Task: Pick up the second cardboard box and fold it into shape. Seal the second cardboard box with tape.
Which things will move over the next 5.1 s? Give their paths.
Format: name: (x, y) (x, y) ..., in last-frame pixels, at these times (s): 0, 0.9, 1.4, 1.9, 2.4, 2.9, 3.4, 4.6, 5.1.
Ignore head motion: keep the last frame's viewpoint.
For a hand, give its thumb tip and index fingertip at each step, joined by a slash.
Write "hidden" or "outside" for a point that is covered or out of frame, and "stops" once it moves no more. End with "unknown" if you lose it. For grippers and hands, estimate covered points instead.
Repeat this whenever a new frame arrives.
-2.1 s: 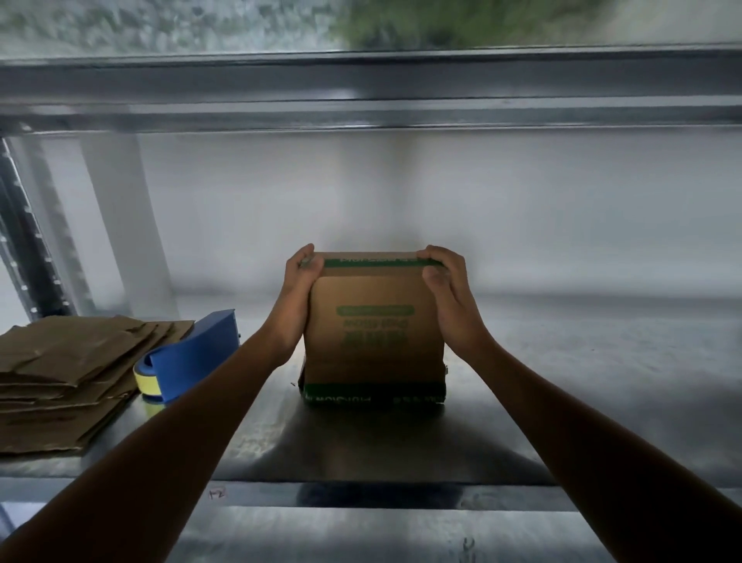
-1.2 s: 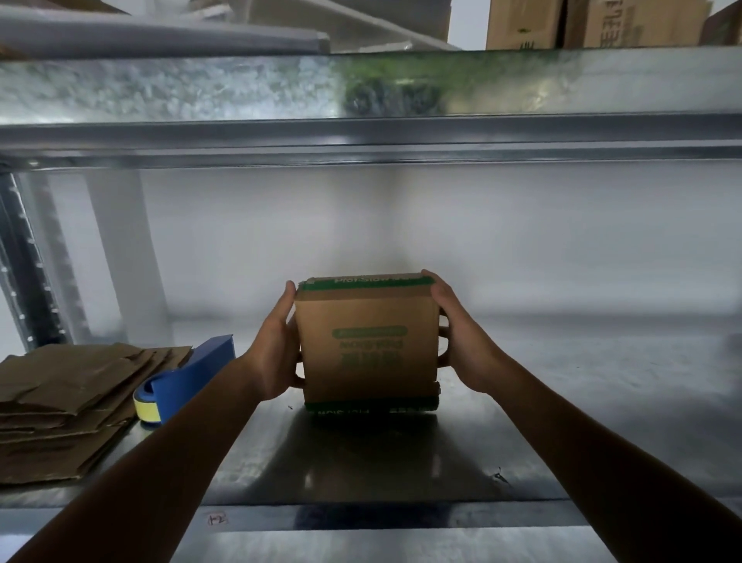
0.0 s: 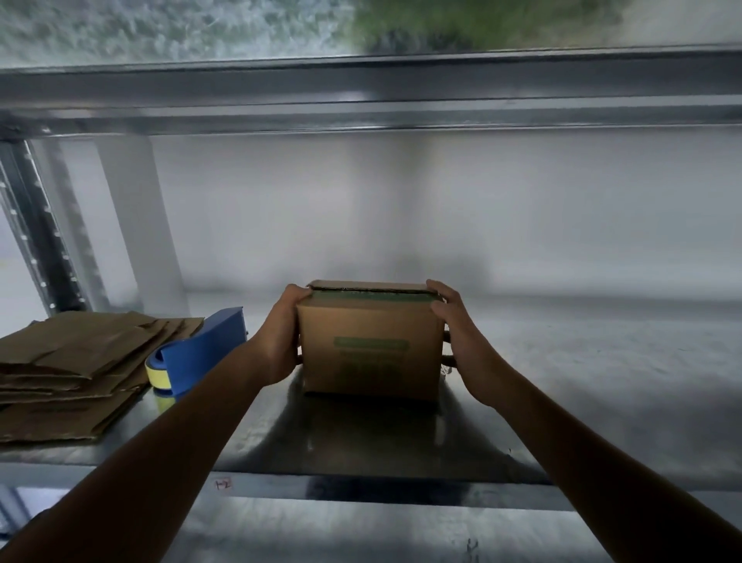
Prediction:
blue tape dispenser: (197, 354) (197, 354) (206, 342) (217, 315) (321, 229) (348, 235) (369, 241) (364, 245) (353, 244)
left hand: (313, 289)/(335, 294) (277, 269)/(266, 265) (246, 348)/(216, 316) (243, 322)/(223, 282) (311, 269)/(318, 215) (334, 283)/(341, 236) (330, 288)/(342, 238) (334, 287)/(346, 238) (339, 284)/(347, 236)
right hand: (434, 301)/(423, 280) (363, 300)/(363, 285) (364, 302)/(360, 281) (361, 301)/(362, 283) (381, 286)/(369, 283) (387, 265)/(379, 248) (380, 269)/(370, 261) (379, 269)/(376, 272) (375, 267)/(379, 271)

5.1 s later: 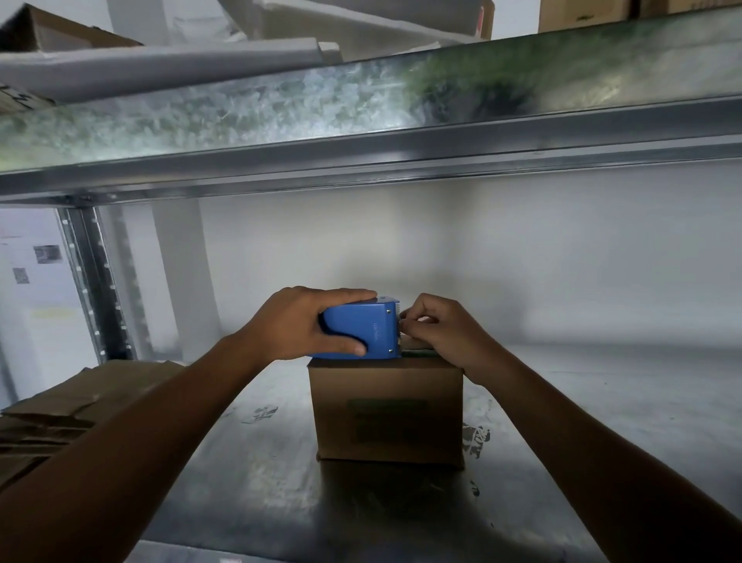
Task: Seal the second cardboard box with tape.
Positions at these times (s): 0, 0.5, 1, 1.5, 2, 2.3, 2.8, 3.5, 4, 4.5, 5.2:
right hand: (401, 322)/(405, 326) (504, 280)/(514, 288) (429, 320)/(423, 316) (415, 328)/(401, 326) (408, 327)/(400, 327) (406, 327)/(396, 325) (413, 320)/(406, 322) (479, 327)/(473, 332) (472, 347)/(475, 349) (467, 359)/(467, 366) (476, 346)/(472, 349)

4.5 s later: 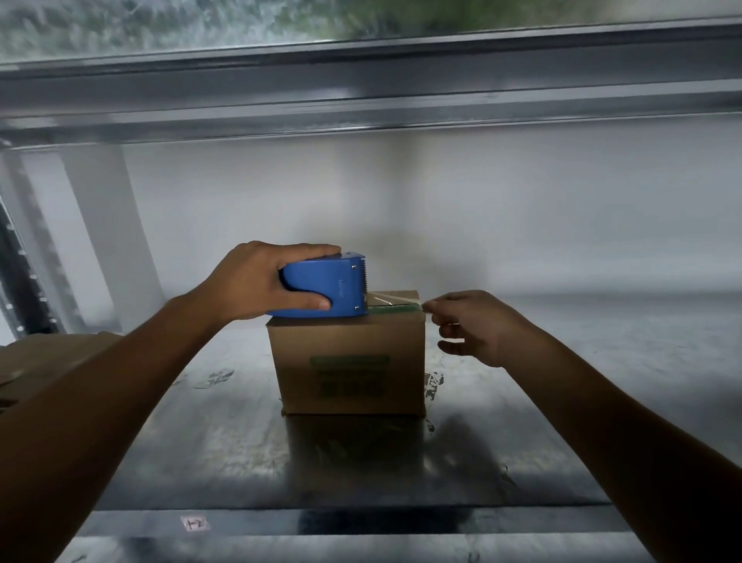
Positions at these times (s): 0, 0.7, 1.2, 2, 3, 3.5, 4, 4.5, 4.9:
small brown cardboard box with green print: (350, 358) (350, 358) (350, 358) (350, 358) (351, 359) (347, 356) (342, 356) (335, 358) (314, 360)
blue tape dispenser: (321, 286) (320, 286) (322, 287) (320, 287) (320, 286) (312, 273) (231, 272) (202, 288) (206, 277)
left hand: (320, 297)/(331, 245) (319, 299)/(330, 246) (320, 298)/(330, 245) (321, 298)/(330, 244) (322, 298)/(332, 247) (327, 276)/(349, 237) (255, 256)/(269, 258) (225, 269)/(241, 272) (228, 256)/(241, 260)
right hand: (423, 309)/(423, 315) (431, 297)/(428, 299) (427, 307)/(424, 309) (423, 305)/(428, 296) (381, 295)/(401, 256) (344, 352)/(372, 306) (345, 350)/(370, 291) (338, 351)/(338, 303) (312, 355)/(293, 298)

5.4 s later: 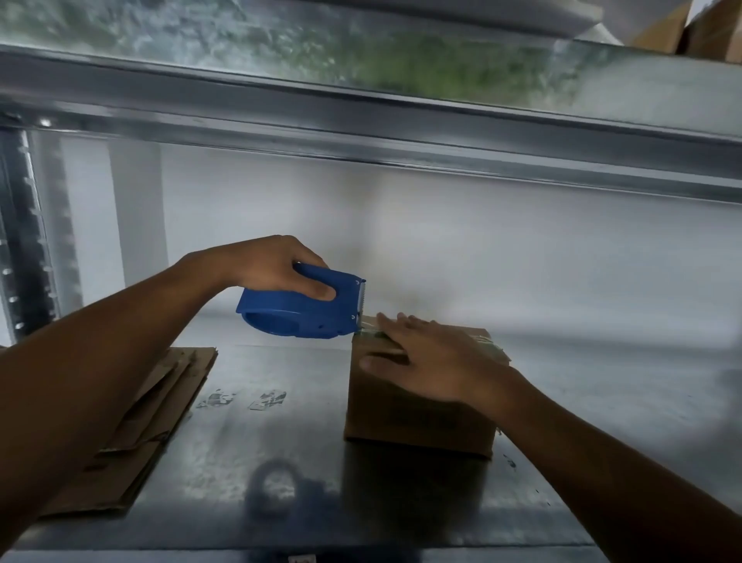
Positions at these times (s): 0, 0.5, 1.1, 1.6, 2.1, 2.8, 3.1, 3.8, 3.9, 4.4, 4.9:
small brown cardboard box with green print: (423, 389) (422, 389) (420, 388) (419, 387) (420, 380) (417, 375) (408, 360) (394, 367) (390, 370) (395, 380) (395, 380)
blue tape dispenser: (304, 304) (277, 317) (290, 333) (289, 336) (299, 331) (268, 339) (284, 325) (330, 306) (336, 302) (347, 308) (345, 310)
left hand: (335, 288)/(336, 289) (310, 309)/(313, 305) (331, 321)/(300, 319) (335, 318)/(304, 326) (338, 321)/(338, 312) (298, 332)/(308, 313) (303, 320)/(309, 284) (345, 304)/(344, 258) (346, 301)/(350, 252) (353, 310)/(367, 266) (354, 310)/(366, 266)
right hand: (364, 363)/(374, 317) (368, 365)/(375, 320) (367, 363)/(371, 316) (340, 357)/(348, 323) (345, 362)/(357, 324) (358, 358)/(359, 308) (387, 358)/(373, 309) (404, 347)/(394, 316) (397, 351)/(384, 319) (414, 304)/(407, 290) (401, 308)/(399, 314)

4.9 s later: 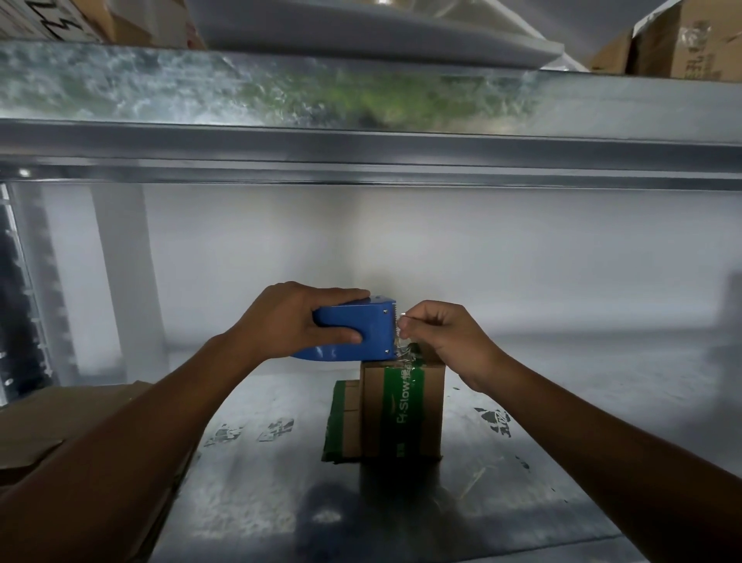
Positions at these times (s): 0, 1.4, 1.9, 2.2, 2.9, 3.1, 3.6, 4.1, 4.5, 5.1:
blue tape dispenser: (348, 331) (349, 328) (325, 338) (319, 341) (302, 343) (303, 344) (301, 343) (296, 358) (287, 364) (279, 364)
left hand: (357, 331)/(363, 285) (359, 332)/(364, 282) (343, 338)/(356, 296) (344, 332)/(357, 310) (327, 331)/(338, 312) (328, 332)/(339, 313) (323, 336)/(337, 311) (329, 352)/(338, 332) (328, 359)/(321, 338) (307, 355)/(288, 333)
right hand: (402, 323)/(400, 329) (469, 316)/(465, 322) (462, 345)/(458, 353) (460, 356)/(462, 366) (460, 365)/(461, 378) (458, 373)/(462, 380) (477, 354)/(474, 345) (380, 366)/(371, 337) (362, 368)/(361, 357) (360, 363)/(352, 344)

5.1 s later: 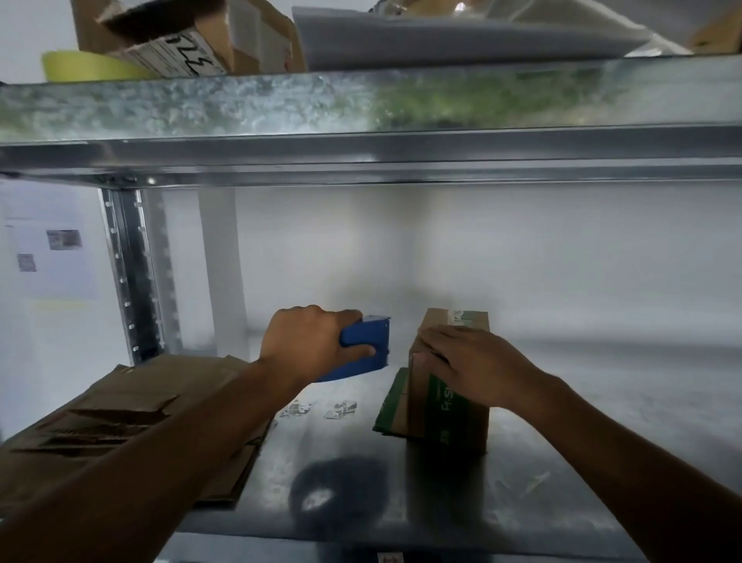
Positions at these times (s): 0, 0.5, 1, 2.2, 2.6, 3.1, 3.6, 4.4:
small brown cardboard box with green print: (446, 383) (465, 380) (497, 383) (569, 414) (564, 413) (571, 407) (563, 411) (569, 412)
blue tape dispenser: (348, 348) (381, 324) (393, 320) (419, 319) (416, 325) (433, 338) (481, 334) (487, 333)
left hand: (373, 342)/(356, 321) (396, 326)/(381, 287) (411, 316)/(395, 280) (440, 315)/(420, 276) (439, 320)/(416, 280) (450, 340)/(431, 292) (498, 334)/(478, 291) (498, 337)/(494, 291)
right hand: (422, 354)/(414, 336) (427, 353)/(432, 344) (471, 352)/(456, 327) (468, 390)/(499, 347) (475, 384)/(498, 348) (541, 383)/(506, 358) (549, 383)/(528, 355) (529, 323)/(529, 326)

